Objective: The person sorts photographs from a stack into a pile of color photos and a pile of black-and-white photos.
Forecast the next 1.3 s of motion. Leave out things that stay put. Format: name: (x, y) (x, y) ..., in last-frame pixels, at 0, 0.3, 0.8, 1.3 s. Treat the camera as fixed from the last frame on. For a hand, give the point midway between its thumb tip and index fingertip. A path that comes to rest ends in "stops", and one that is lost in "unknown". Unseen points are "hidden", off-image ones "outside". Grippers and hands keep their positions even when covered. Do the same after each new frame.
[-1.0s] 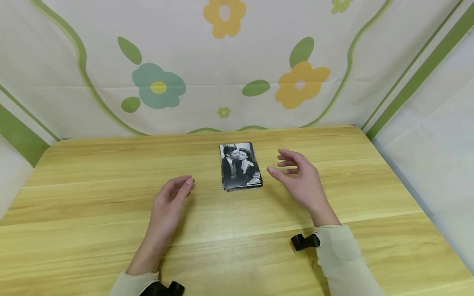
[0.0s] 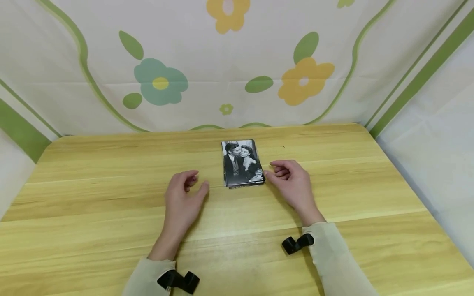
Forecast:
left hand: (202, 179) (220, 177) (227, 174) (227, 176)

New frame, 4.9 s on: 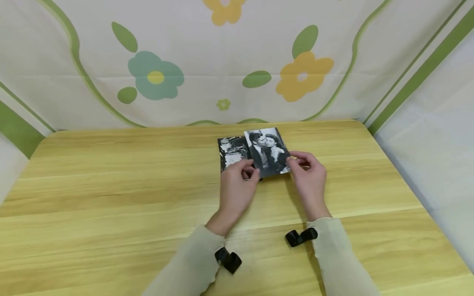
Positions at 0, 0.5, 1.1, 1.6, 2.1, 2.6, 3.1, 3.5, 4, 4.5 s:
black-and-white photo of a couple: (268, 152) (289, 149) (287, 152) stops
left hand: (257, 167) (280, 163) (281, 163) (280, 165) (281, 166) (281, 167) (282, 168) (286, 165) (259, 164) (215, 167)
right hand: (289, 156) (312, 154) (309, 158) (309, 159) (309, 160) (309, 161) (309, 161) (307, 158) (290, 160) (269, 160)

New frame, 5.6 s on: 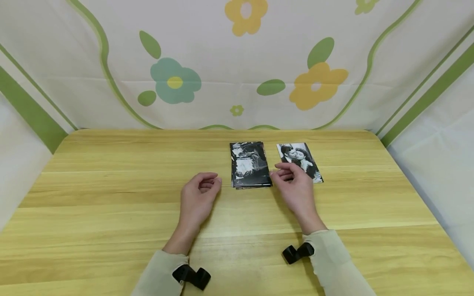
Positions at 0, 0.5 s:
left hand: (218, 179) (229, 179)

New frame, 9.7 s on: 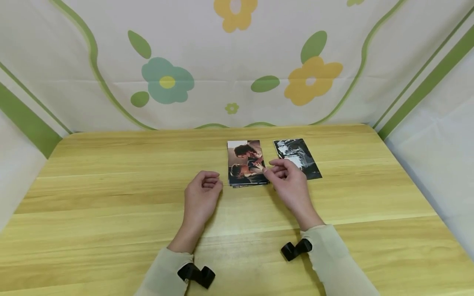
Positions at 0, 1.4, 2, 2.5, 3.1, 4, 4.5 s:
warm-toned color photo of two people: (247, 162) (247, 162) (247, 162) (247, 163) (247, 162) (243, 153) (242, 152)
left hand: (219, 180) (230, 178) (230, 178) (231, 178) (231, 178) (227, 170) (223, 168)
right hand: (267, 167) (263, 171) (263, 172) (262, 172) (262, 172) (260, 165) (258, 165)

